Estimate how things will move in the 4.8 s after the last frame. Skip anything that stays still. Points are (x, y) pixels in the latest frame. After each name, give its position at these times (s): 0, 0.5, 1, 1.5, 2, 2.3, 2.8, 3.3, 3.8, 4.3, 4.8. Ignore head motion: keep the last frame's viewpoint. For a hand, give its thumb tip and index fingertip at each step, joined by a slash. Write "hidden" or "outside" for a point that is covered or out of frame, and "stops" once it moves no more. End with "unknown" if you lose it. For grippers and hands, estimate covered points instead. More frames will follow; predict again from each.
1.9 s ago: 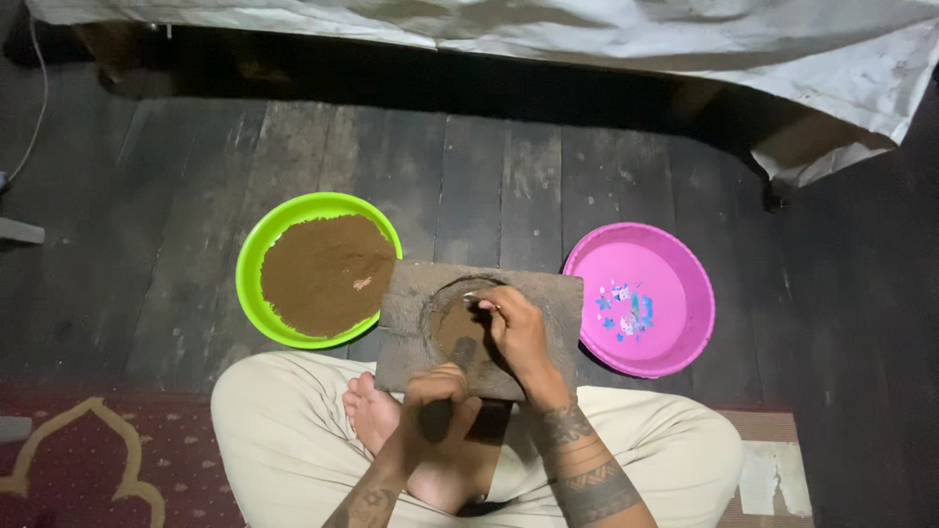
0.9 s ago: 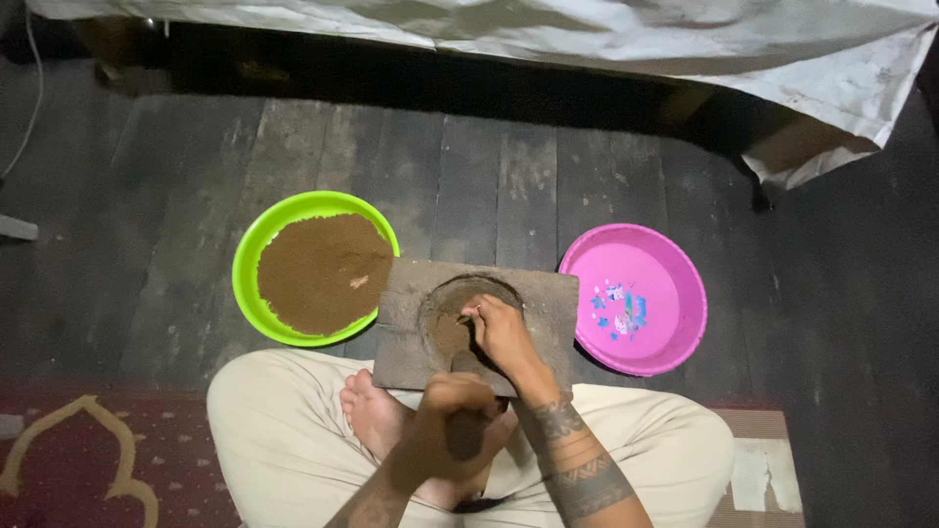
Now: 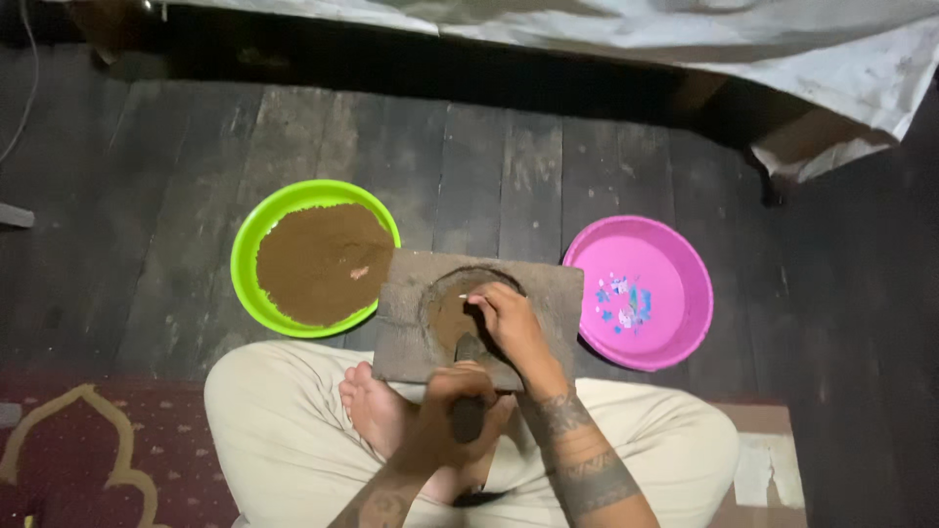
dark stone pestle: (467, 387) (461, 372) (463, 370) (470, 370) (476, 383) (483, 398) (469, 379) stops
left hand: (514, 401)/(486, 415) (503, 383)/(472, 405) (508, 381)/(479, 403) (512, 387)/(486, 398) (520, 410)/(491, 416) (540, 426)/(493, 431) (515, 390)/(481, 408) (515, 386)/(487, 408) (521, 400)/(493, 416) (520, 394)/(495, 409) (526, 390)/(485, 415)
right hand: (474, 297)/(470, 302) (486, 292)/(481, 301) (491, 285)/(485, 289) (486, 281)/(480, 289) (482, 287)/(479, 290) (475, 297)/(474, 305) (470, 301)/(473, 311) (481, 296)/(470, 306) (490, 286)/(482, 292) (488, 290)/(480, 295) (477, 297)/(471, 301)

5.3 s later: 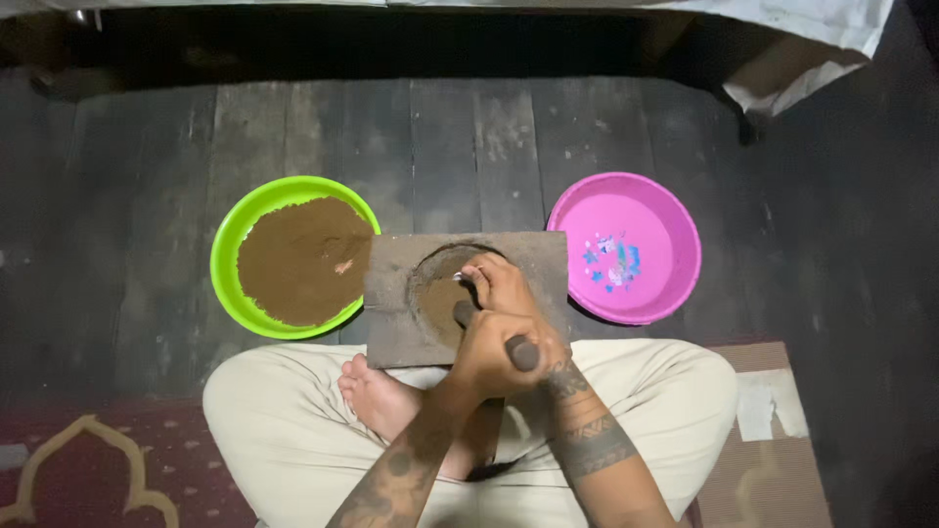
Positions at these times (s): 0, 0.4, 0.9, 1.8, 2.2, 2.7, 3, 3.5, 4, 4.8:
dark stone pestle: (497, 334) (497, 359) (439, 358) (457, 374) (456, 375) (465, 364) (460, 363) (461, 384) (456, 382) (460, 358)
left hand: (543, 341)/(519, 357) (547, 370)/(521, 391) (475, 362)/(449, 388) (504, 378)/(472, 405) (509, 374)/(483, 406) (518, 369)/(480, 395) (507, 367)/(487, 382) (518, 397)/(488, 417) (511, 388)/(474, 409) (506, 367)/(478, 391)
right hand: (467, 266)/(463, 272) (469, 273)/(466, 279) (464, 272)/(465, 282) (459, 276)/(465, 286) (462, 276)/(463, 287) (458, 286)/(450, 293) (467, 277)/(458, 280) (465, 279)/(466, 286) (465, 281)/(459, 284) (463, 274)/(457, 284)

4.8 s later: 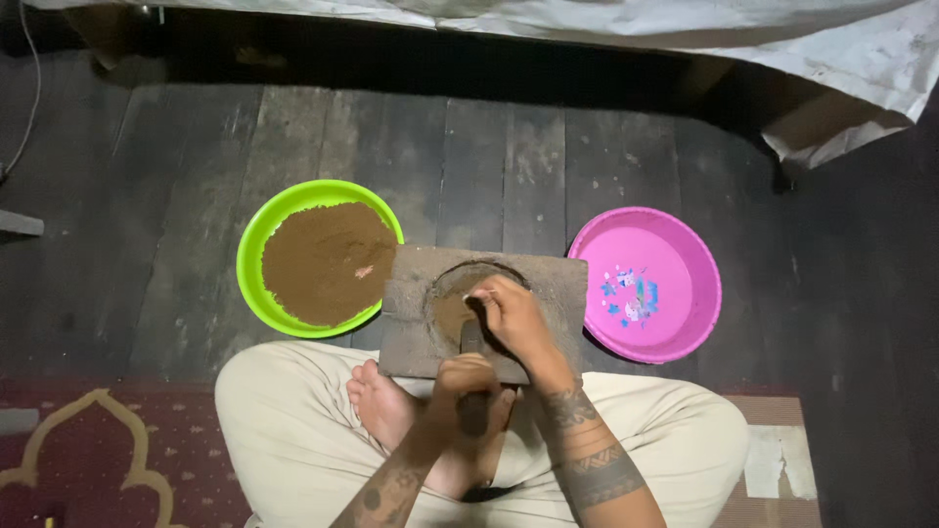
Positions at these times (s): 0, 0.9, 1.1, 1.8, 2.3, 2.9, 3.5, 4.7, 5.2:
dark stone pestle: (472, 377) (481, 394) (475, 394) (461, 378) (467, 409) (466, 401) (471, 401) (463, 403) (477, 395)
left hand: (518, 391)/(488, 412) (536, 406)/(505, 419) (526, 402)/(496, 415) (500, 384)/(478, 403) (522, 419)/(476, 441) (522, 412)/(487, 430) (525, 416)/(488, 434) (517, 418)/(486, 437) (526, 416)/(490, 434)

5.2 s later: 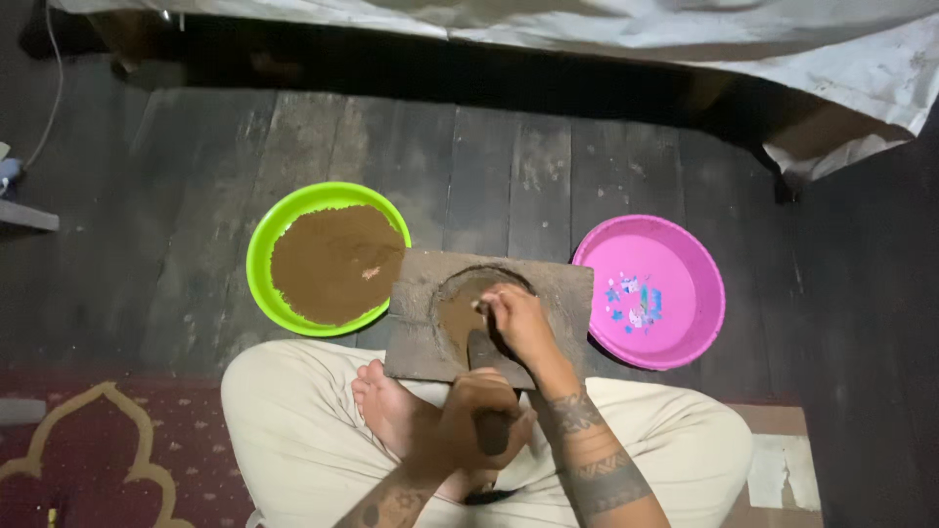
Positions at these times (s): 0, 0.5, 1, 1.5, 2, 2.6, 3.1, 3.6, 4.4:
dark stone pestle: (487, 393) (494, 388) (490, 370) (485, 390) (487, 393) (478, 399) (491, 381) (485, 384) (480, 394)
left hand: (535, 416)/(499, 432) (542, 413)/(511, 432) (534, 381)/(504, 400) (533, 403)/(504, 415) (538, 414)/(501, 429) (531, 415)/(502, 433) (543, 389)/(499, 421) (532, 402)/(504, 423) (532, 402)/(497, 426)

